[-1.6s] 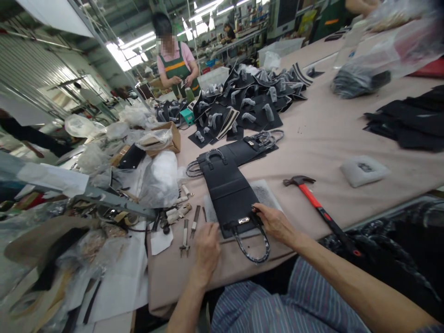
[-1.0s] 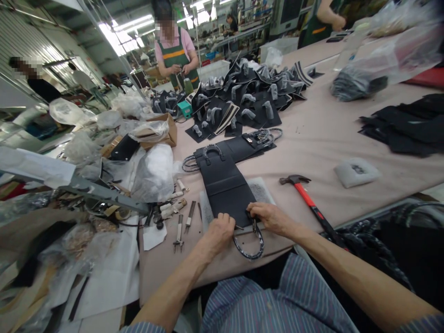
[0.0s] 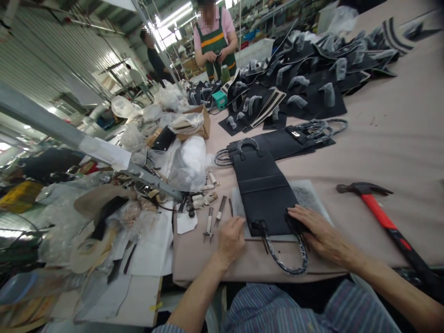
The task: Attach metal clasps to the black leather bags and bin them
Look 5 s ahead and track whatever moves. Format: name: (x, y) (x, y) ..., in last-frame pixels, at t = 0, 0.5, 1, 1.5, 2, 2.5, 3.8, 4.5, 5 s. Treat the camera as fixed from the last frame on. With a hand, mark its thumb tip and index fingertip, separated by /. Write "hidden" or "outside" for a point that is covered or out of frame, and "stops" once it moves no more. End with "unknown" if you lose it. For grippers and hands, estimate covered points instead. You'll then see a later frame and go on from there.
flat metal punch: (220, 211) (222, 205) (238, 200) (257, 210) (259, 212) (265, 214) (257, 209) (269, 212) (267, 211)
left hand: (238, 226)/(246, 219) (223, 213)/(220, 214) (247, 204)/(243, 203) (268, 215)/(266, 213) (268, 216)/(268, 214) (273, 218)/(276, 216) (268, 213)/(265, 211) (278, 216)/(275, 213) (277, 215)/(275, 212)
right hand: (306, 231)/(289, 213) (308, 230)/(290, 211) (310, 229)/(291, 214) (310, 229)/(291, 214) (310, 229)/(292, 214) (309, 228)/(292, 214) (382, 227)/(380, 217) (384, 226)/(385, 215) (381, 228)/(380, 220)

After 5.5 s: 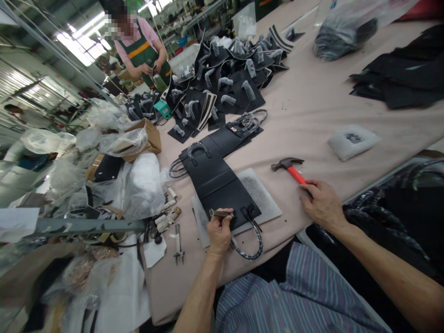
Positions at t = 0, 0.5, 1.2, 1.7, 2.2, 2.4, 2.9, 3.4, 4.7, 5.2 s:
red and black claw hammer: (308, 190) (307, 203) (325, 159) (272, 220) (296, 197) (302, 191) (302, 191) (302, 191) (305, 192) (276, 191)
flat metal punch: (221, 214) (226, 213) (226, 212) (227, 216) (225, 214) (226, 212) (203, 217) (210, 218) (224, 214) (221, 214)
left hand: (229, 215)/(229, 213) (232, 217)/(235, 213) (232, 217)/(235, 215) (232, 217)/(235, 215) (233, 218)/(234, 210) (234, 216)/(236, 213) (213, 216)/(214, 212) (220, 217)/(222, 214) (230, 217)/(231, 214) (228, 219)/(231, 216)
right hand: (303, 194)/(300, 186) (296, 199)/(299, 201) (280, 209)/(292, 215) (272, 218)/(291, 221) unknown

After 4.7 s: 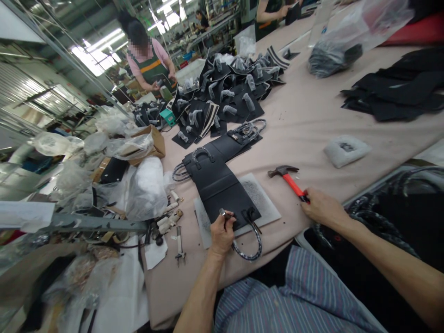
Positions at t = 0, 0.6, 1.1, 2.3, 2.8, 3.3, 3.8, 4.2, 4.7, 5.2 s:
red and black claw hammer: (302, 196) (274, 190) (272, 217) (297, 194) stops
flat metal punch: (225, 214) (228, 211) (233, 214) (188, 228) hidden hidden hidden (186, 235) stops
thin metal hole punch: (196, 219) (196, 219) (196, 219) (196, 219) (196, 219) (196, 219) (203, 215) (211, 210) (222, 211) (224, 211)
left hand: (231, 218)/(232, 216) (229, 220)/(232, 218) (231, 221)/(234, 218) (192, 220)/(194, 221) (192, 222)/(192, 221) (195, 223)/(195, 224) unknown
right hand: (302, 203)/(303, 200) (263, 198)/(272, 204) (263, 222)/(278, 228) (247, 220)/(240, 209) (243, 218)/(238, 207) stops

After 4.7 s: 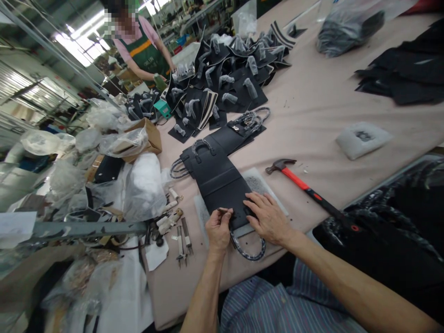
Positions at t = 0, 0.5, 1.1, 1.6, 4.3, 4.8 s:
black leather bag with handles: (220, 183) (222, 184) (222, 184) (218, 184) (210, 189) (215, 185)
thin metal hole punch: (224, 211) (226, 211) (229, 212) (232, 213) (192, 217) hidden
left hand: (229, 212)/(228, 212) (230, 211)/(230, 212) (232, 213)/(234, 213) (233, 215)/(237, 215) (192, 216)/(193, 217) (202, 218)/(206, 218)
right hand: (250, 216)/(243, 203) (250, 215)/(243, 203) (250, 216)/(244, 203) (301, 193)/(304, 191) (241, 227)/(234, 213) (249, 210)/(243, 196)

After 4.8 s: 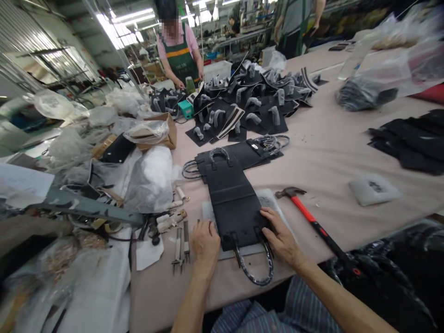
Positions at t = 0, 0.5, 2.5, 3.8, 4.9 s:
black leather bag with handles: (239, 154) (239, 154) (239, 154) (226, 160) (236, 150)
left hand: (212, 225)/(215, 226) (216, 214)/(215, 220) outside (241, 171)/(236, 162) (248, 134)/(253, 130)

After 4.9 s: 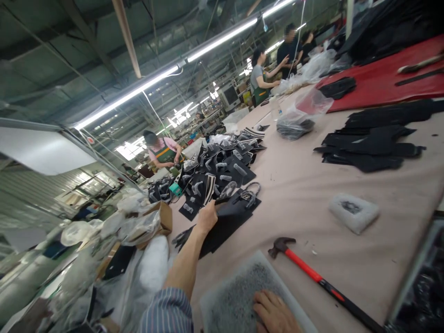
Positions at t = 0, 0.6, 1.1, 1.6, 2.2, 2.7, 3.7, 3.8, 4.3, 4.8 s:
black leather bag with handles: (219, 217) (221, 274) (222, 289) (228, 287) (228, 290) (228, 290) (224, 279) stops
two-pronged metal punch: outside outside outside outside outside outside (234, 319) (235, 319) outside outside
left hand: (212, 210)/(217, 202) outside/(221, 325) outside outside outside outside (244, 324)/(238, 318) (246, 325)/(240, 317) outside/(248, 327) outside/(253, 332)
right hand: (263, 320)/(254, 311) (264, 308)/(262, 291) outside outside (278, 332)/(279, 323) (280, 332)/(274, 323) outside/(270, 327) stops

